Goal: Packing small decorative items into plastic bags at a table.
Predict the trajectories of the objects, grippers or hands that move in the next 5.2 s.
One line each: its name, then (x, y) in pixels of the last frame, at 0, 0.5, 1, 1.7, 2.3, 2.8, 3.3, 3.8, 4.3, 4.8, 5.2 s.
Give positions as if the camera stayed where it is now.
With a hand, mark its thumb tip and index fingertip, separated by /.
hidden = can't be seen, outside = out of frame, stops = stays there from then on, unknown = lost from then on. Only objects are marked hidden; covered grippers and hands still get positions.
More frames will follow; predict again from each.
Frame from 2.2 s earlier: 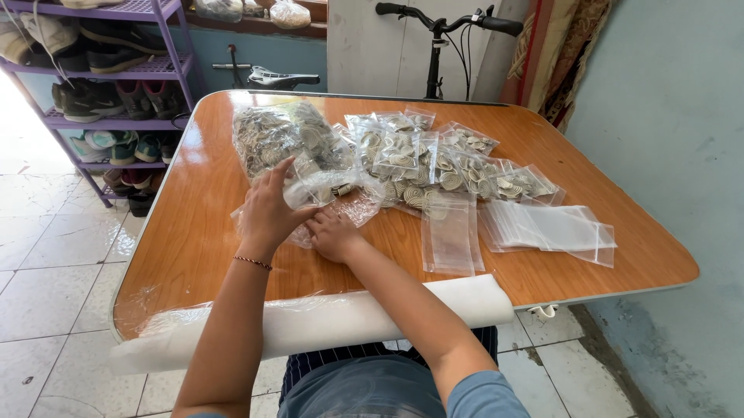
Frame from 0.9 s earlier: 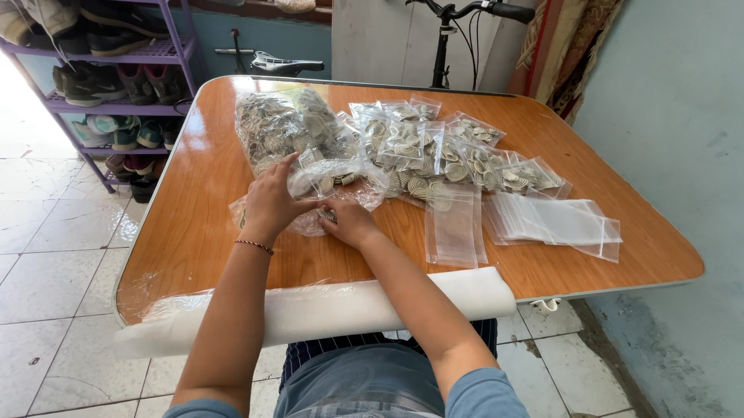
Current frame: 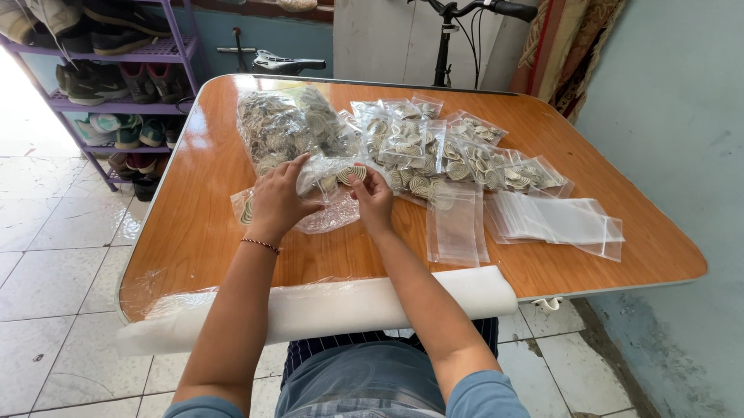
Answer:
clear zip bag of spiral ornaments: (284, 188) (286, 189) (287, 192) (290, 196) (304, 180) (313, 168) (314, 158) (306, 162) (299, 169) stops
spiral-patterned ornament: (351, 175) (348, 178) (339, 183) (329, 198) (334, 187) (347, 179) (355, 173) (344, 178) (332, 185) (323, 186) (322, 184)
left hand: (322, 209)/(308, 156) (324, 212)/(312, 157) (323, 215)/(315, 158) (322, 217)/(320, 163) (322, 215)/(307, 145) (318, 198)/(257, 133) (302, 180)/(239, 140) (289, 162)/(283, 160) (285, 163)/(280, 159) stops
right hand: (352, 177)/(356, 167) (348, 181)/(353, 167) (337, 186)/(349, 171) (333, 194)/(336, 189) (347, 185)/(351, 182) (357, 178)/(358, 177) (366, 173)/(367, 172) (353, 178)/(357, 177) (347, 186)/(343, 185) (338, 191)/(340, 188) (338, 187)/(342, 177)

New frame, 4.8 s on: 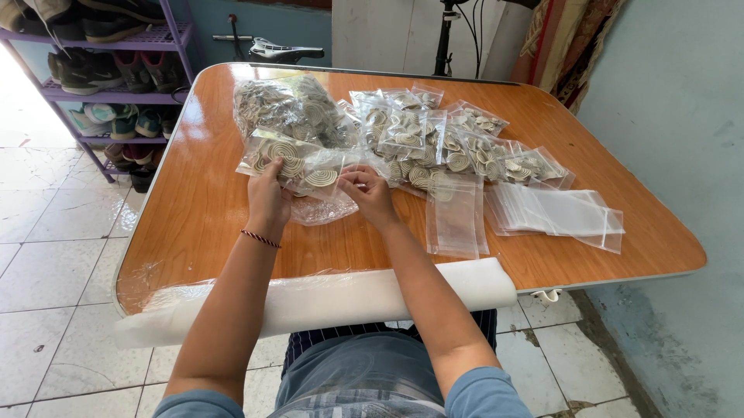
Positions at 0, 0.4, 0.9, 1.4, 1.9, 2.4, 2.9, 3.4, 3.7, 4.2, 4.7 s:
clear zip bag of spiral ornaments: (294, 164) (293, 164) (293, 164) (288, 164) (280, 161) (278, 160) (281, 157) stops
spiral-patterned ornament: (321, 178) (320, 177) (318, 179) (310, 176) (300, 171) (298, 170) (300, 164) (297, 162) (296, 162) (295, 162) (300, 167)
spiral-patterned ornament: hidden hidden hidden hidden hidden hidden (297, 191) (301, 197) (319, 197) (344, 171) (347, 167)
left hand: (281, 160)/(275, 154) (281, 160)/(274, 154) (281, 156)/(273, 150) (275, 158)/(268, 154) (262, 157)/(255, 156) (259, 157)/(254, 156) (257, 153)/(254, 151) (255, 151)/(254, 151) (252, 149)/(254, 149) (253, 151)/(254, 150) (258, 152)/(256, 149)
right hand: (337, 183)/(338, 181) (337, 180)/(340, 169) (337, 184)/(336, 178) (340, 176)/(336, 174) (336, 186)/(337, 184) (310, 209)/(307, 202) (303, 205)/(300, 190) (303, 209)/(307, 201) (311, 208)/(310, 194) (337, 171)/(338, 164) (340, 169)/(342, 157)

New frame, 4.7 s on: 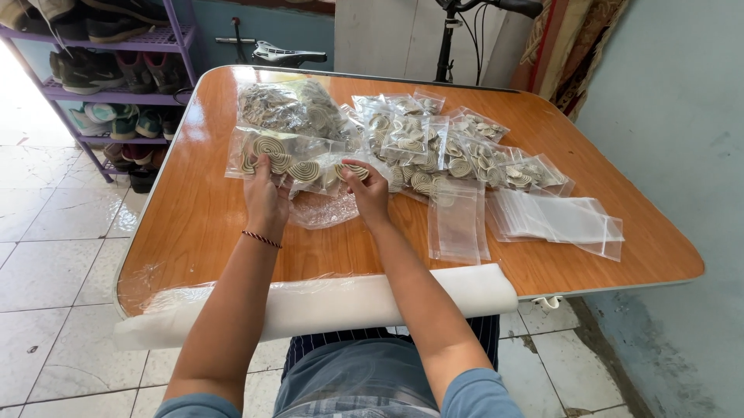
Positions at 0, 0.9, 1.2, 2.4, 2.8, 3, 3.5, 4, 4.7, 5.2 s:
spiral-patterned ornament: (352, 172) (329, 175) (332, 174) (319, 171) (313, 169) (312, 167) (316, 172) (312, 168) (309, 167) (301, 160)
left hand: (263, 156)/(261, 152) (298, 161)/(272, 150) (302, 164)/(276, 154) (308, 159)/(278, 145) (308, 167)/(293, 161) (311, 165)/(296, 158) (296, 160)/(290, 157) (302, 161)/(294, 159) (305, 163)/(295, 167) (310, 175)/(297, 171)
right hand: (345, 174)/(347, 162) (336, 174)/(338, 164) (337, 172)/(347, 167) (332, 176)/(338, 175) (325, 182)/(329, 176) (325, 183)/(329, 170) (332, 182)/(336, 178) (325, 183)/(331, 177) (322, 193)/(321, 169) (322, 185)/(324, 178)

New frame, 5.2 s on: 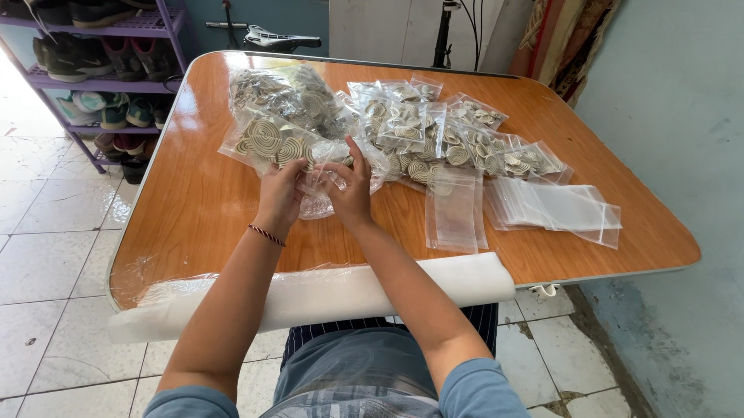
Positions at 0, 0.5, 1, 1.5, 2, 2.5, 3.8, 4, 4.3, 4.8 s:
clear zip bag of spiral ornaments: (280, 147) (278, 150) (269, 150) (260, 146) (260, 146) (261, 146) (262, 145) (259, 141) (262, 142) (266, 143)
spiral-patterned ornament: (294, 149) (291, 150) (275, 151) (265, 147) (266, 147) (269, 149) (269, 146) (266, 143) (269, 144) (275, 147)
left hand: (303, 164)/(291, 160) (304, 160)/(290, 160) (294, 154)/(279, 153) (286, 150)/(272, 153) (288, 150)/(272, 150) (290, 154)/(276, 152) (289, 151)/(273, 149) (286, 146)/(272, 143) (287, 147)/(273, 145) (294, 150)/(278, 142)
right hand: (316, 174)/(318, 167) (332, 172)/(322, 161) (339, 163)/(343, 164) (298, 201)/(312, 180) (301, 208)/(307, 181) (338, 181)/(340, 164) (328, 180)/(328, 169) (328, 174)/(333, 169) (343, 158)/(338, 158) (328, 162)/(335, 155)

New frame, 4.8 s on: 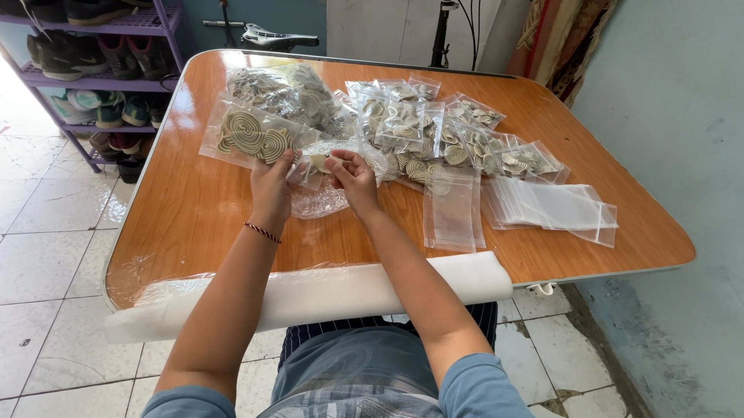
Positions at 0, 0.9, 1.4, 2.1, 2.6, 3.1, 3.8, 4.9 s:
ornament with plain cream back: (323, 164) (329, 166) (337, 170) (323, 164) (312, 159) stops
right hand: (326, 161)/(333, 153) (331, 164)/(329, 155) (340, 167)/(328, 155) (327, 164)/(327, 154) (325, 170)/(324, 153) (325, 170)/(332, 165) (323, 168)/(327, 164) (322, 176)/(321, 161)

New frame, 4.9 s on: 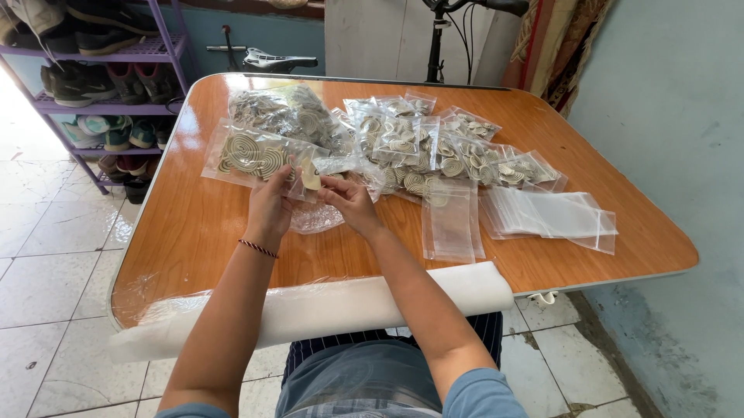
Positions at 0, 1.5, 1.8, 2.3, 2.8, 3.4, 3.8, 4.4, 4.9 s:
clear zip bag of spiral ornaments: (265, 161) (281, 163) (281, 162) (282, 163) (286, 162) (318, 158) (293, 156) (224, 164) (223, 164)
spiral-patterned ornament: (272, 161) (285, 164) (286, 162) (288, 164) (284, 163) (323, 164) (283, 164) (221, 164) (222, 164)
ornament with plain cream back: (309, 175) (306, 165) (307, 163) (308, 163) (308, 168) (343, 156) (312, 160) (249, 161) (252, 162)
left hand: (291, 168)/(279, 165) (313, 172)/(308, 179) (314, 173)/(311, 177) (313, 174)/(312, 176) (312, 166)/(311, 170) (274, 156)/(237, 143) (299, 166)/(304, 160) (239, 156)/(247, 154) (243, 156)/(248, 156)
right hand: (319, 192)/(318, 178) (323, 188)/(320, 180) (324, 185)/(321, 174) (329, 187)/(320, 168) (325, 184)/(331, 179) (365, 149)/(370, 133) (335, 168)/(365, 139) (285, 210)/(287, 202) (290, 215)/(291, 206)

